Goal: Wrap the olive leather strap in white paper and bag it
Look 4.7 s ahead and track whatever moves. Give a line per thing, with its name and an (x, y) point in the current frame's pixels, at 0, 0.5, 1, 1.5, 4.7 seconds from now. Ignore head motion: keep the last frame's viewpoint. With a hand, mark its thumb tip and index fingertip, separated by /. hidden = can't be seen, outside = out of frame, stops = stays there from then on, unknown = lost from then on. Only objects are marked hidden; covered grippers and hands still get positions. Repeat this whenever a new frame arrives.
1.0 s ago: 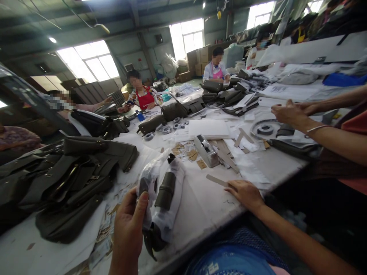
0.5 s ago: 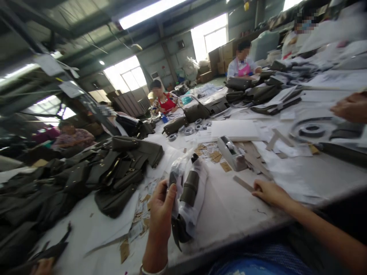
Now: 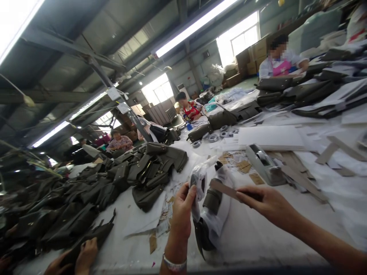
olive leather bag with wrapped strap: (208, 203) (211, 207) (210, 206) (210, 203) (218, 210)
grey and white paper strip: (224, 189) (205, 183) (203, 182) (203, 180) (203, 195)
left hand: (195, 186)/(198, 185) (201, 189)/(202, 183) (202, 190)/(202, 181) (198, 186)/(181, 175) (204, 195)/(200, 190)
right hand: (237, 196)/(235, 198) (207, 186)/(203, 190) (201, 185)/(204, 191) (199, 184)/(199, 187) unknown

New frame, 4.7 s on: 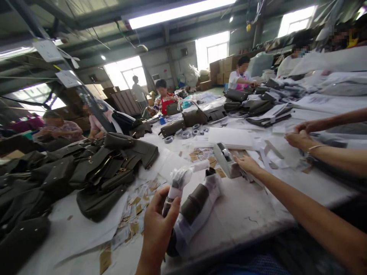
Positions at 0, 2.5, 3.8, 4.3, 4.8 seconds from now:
olive leather bag with wrapped strap: (189, 208) (196, 198) stops
grey and white paper strip: (175, 193) (186, 194) (193, 169) stops
small clear bag with brown tag: hidden hidden hidden (146, 192) (131, 195)

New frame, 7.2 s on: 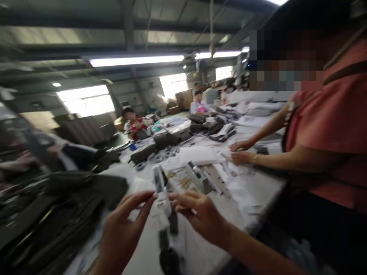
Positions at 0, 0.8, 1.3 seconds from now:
small clear bag with brown tag: (162, 206) (153, 220) (150, 224)
left hand: (153, 207)/(148, 198) (147, 199)/(151, 190) (141, 191)/(145, 183)
right hand: (175, 214)/(167, 198) (179, 211)/(170, 207) (170, 230)/(167, 199)

